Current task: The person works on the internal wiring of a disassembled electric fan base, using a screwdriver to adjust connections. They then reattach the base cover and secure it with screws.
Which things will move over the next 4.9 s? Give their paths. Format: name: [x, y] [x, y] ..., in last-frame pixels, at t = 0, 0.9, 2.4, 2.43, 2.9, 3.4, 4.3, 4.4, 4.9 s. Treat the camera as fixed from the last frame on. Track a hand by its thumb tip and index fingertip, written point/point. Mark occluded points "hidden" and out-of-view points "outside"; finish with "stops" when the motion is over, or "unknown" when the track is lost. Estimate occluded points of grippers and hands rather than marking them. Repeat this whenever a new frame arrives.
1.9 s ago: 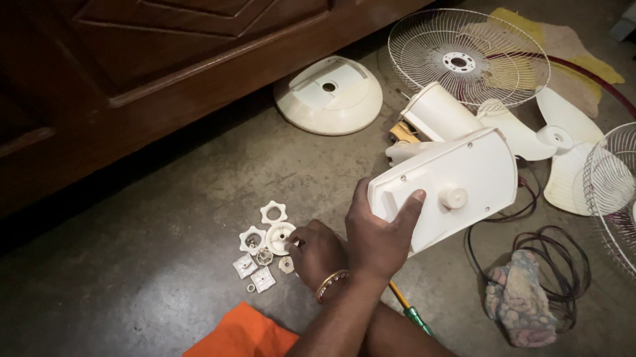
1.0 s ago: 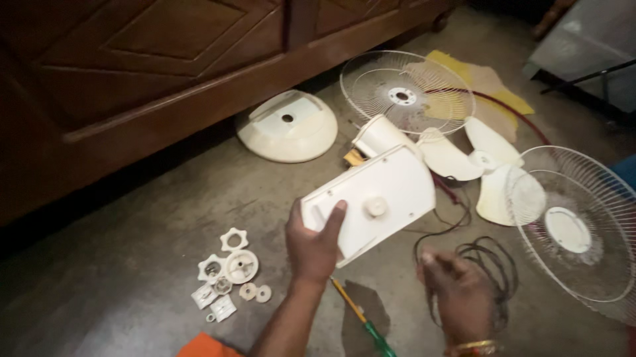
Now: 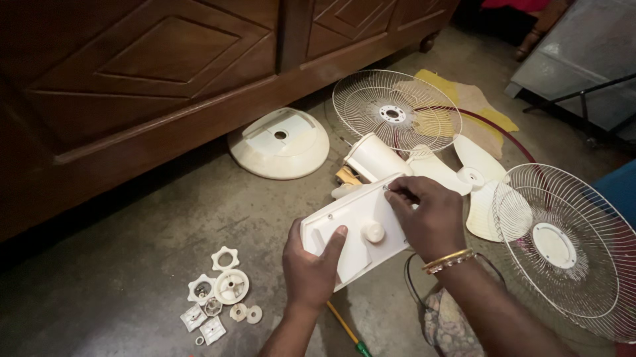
left hand: [343, 230]/[327, 225] [344, 229]/[327, 224] [346, 231]/[330, 227] [346, 231]/[330, 227] [348, 231]/[330, 227] [347, 231]/[329, 226] [344, 230]/[327, 225] [341, 227]/[325, 222] [355, 270]/[324, 188]
right hand: [389, 196]/[394, 185] [385, 195]/[393, 190] [388, 194]/[394, 188] [387, 194]/[395, 188] [387, 197]/[391, 192] [385, 193]/[392, 191] [383, 194]/[389, 188] [382, 191]/[391, 186] [384, 182]/[393, 177]

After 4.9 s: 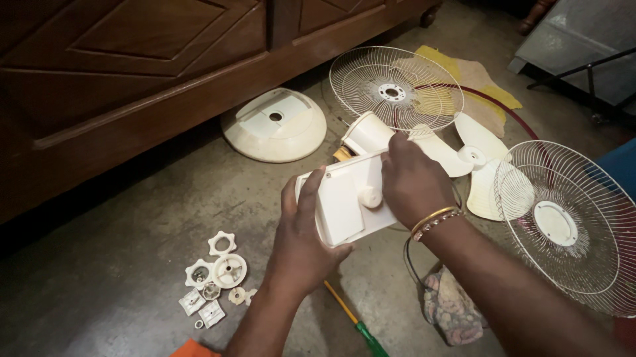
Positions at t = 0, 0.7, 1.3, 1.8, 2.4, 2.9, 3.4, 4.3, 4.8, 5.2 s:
small metal screw: hidden hidden hidden [389, 158] [382, 157] stops
right hand: [384, 159]/[393, 153] [383, 152]/[393, 151] [385, 153]/[393, 153] [401, 176]/[409, 179] [243, 279]/[245, 273] [239, 273]/[242, 273] [241, 274]/[244, 274] [240, 270]/[242, 271] [239, 273]/[240, 274] [240, 275]/[238, 277]

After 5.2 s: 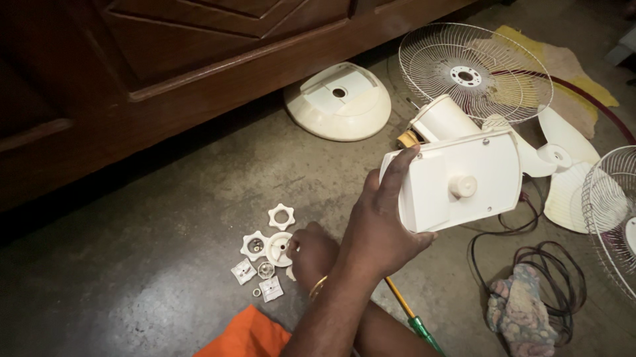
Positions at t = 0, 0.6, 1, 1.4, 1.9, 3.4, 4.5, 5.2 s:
right hand: [296, 250]/[295, 252] [290, 254]/[291, 248] [289, 258]/[291, 251] [295, 250]/[296, 252] [299, 247]/[294, 244] [495, 217]/[498, 210] [489, 214]/[500, 210] [494, 220]/[503, 213]

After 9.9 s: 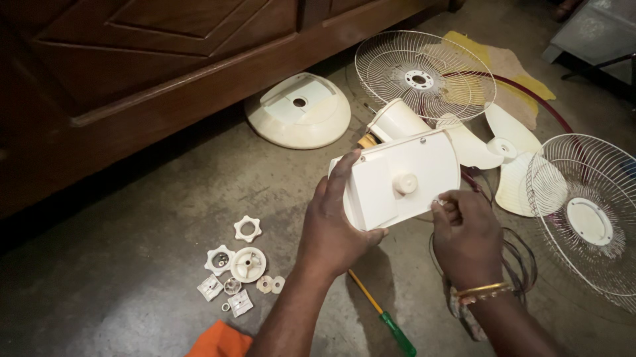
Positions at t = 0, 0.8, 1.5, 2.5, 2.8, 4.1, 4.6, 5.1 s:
small metal screw: [422, 140] [428, 147] [424, 142] [420, 141] [419, 140] [413, 136] [409, 132] [408, 132]
small metal screw: [439, 201] hidden hidden [430, 201] [429, 201] [427, 198] stops
right hand: [435, 206]/[445, 200] [435, 212]/[441, 206] [434, 207]/[442, 203] [338, 279]/[334, 268] [256, 264]/[259, 254] [257, 273]/[258, 274] [258, 270]/[259, 273] [266, 265]/[264, 260]

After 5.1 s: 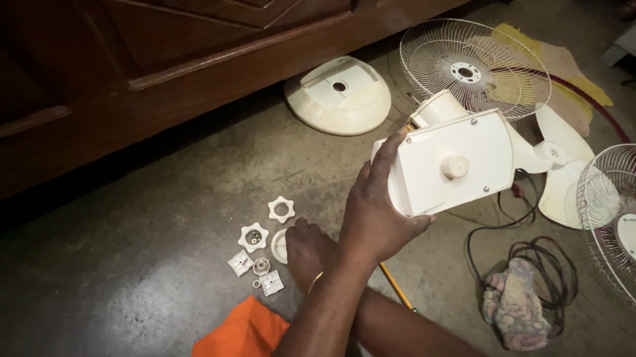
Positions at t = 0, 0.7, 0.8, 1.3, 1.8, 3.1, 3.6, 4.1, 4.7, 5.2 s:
white fan body with base cover: [446, 163] [445, 163] [446, 163] [431, 156] [438, 159] [451, 170] [450, 171] [451, 174] stops
small metal screw: [473, 122] [472, 123] [472, 123] [453, 116] [464, 120] hidden hidden hidden hidden [495, 137]
small metal screw: [486, 188] [486, 189] [486, 189] [472, 183] [479, 188] hidden [487, 202] stops
left hand: [433, 221]/[400, 132] [432, 222]/[399, 131] [433, 222]/[400, 130] [407, 215]/[371, 123] [414, 216]/[385, 126] [427, 231]/[407, 127] [428, 231]/[407, 129] [427, 230]/[408, 127] [427, 231]/[408, 131] [425, 230]/[414, 129]
right hand: [298, 248]/[296, 242] [301, 245]/[301, 247] [302, 248]/[299, 245] [303, 249]/[297, 246] [370, 255]/[369, 251] [432, 151]/[436, 149] [433, 149]/[438, 149] [432, 148]/[435, 152] [433, 149]/[443, 156] [413, 308]/[419, 301]

